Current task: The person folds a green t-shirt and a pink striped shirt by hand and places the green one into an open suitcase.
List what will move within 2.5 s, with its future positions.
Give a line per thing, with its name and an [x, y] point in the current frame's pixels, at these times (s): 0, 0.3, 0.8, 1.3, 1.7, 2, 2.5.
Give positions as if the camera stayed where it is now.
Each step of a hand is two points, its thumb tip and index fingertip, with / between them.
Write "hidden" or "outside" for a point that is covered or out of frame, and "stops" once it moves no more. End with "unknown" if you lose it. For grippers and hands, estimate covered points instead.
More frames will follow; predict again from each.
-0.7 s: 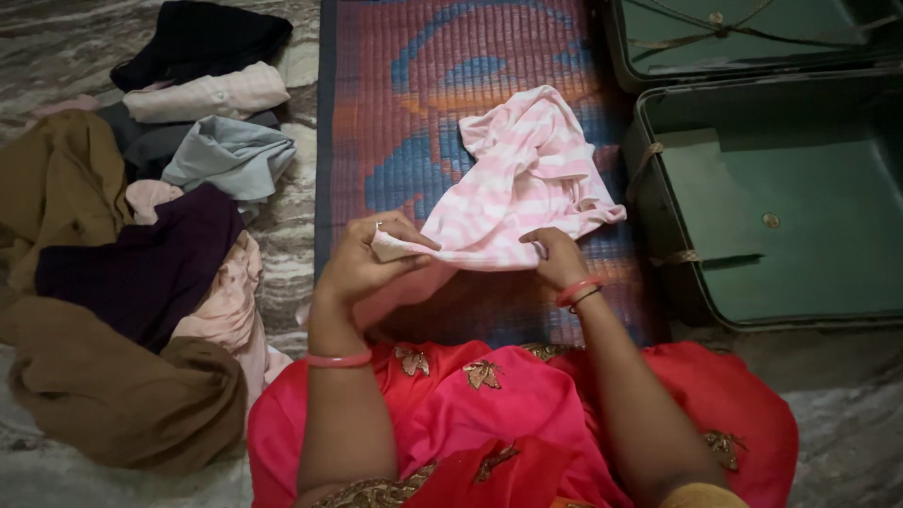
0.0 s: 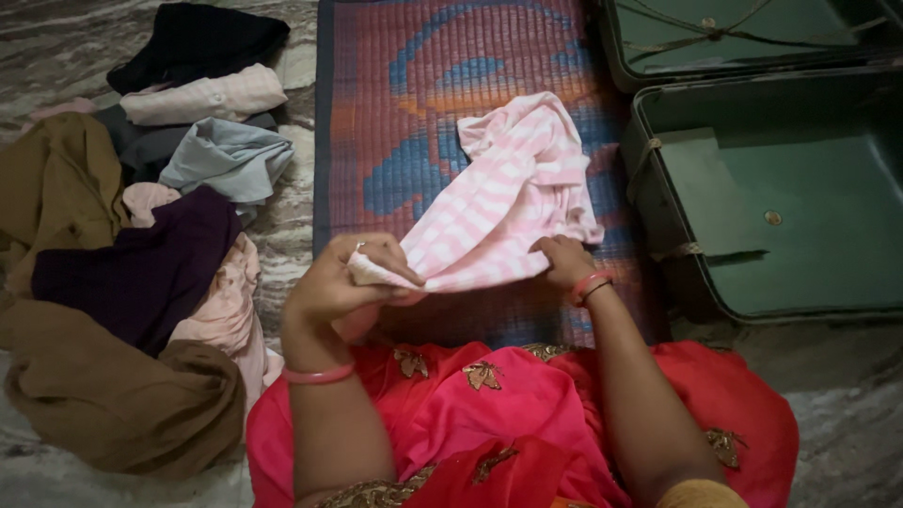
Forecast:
pink and white striped shirt: [501, 205] [488, 218] [485, 219] [458, 231] [459, 230] [468, 265] [423, 189]
left hand: [402, 297]/[409, 281] [383, 309]/[390, 292] [385, 324]/[399, 303] [312, 233]/[312, 213] [293, 246]/[295, 244] [329, 236]/[322, 227] [268, 239]/[273, 220]
right hand: [547, 269]/[535, 247] [539, 266]/[537, 257] [537, 233]/[525, 222] [601, 192]/[598, 180] [624, 190]/[620, 185] [622, 189]/[619, 181] [536, 233]/[532, 222]

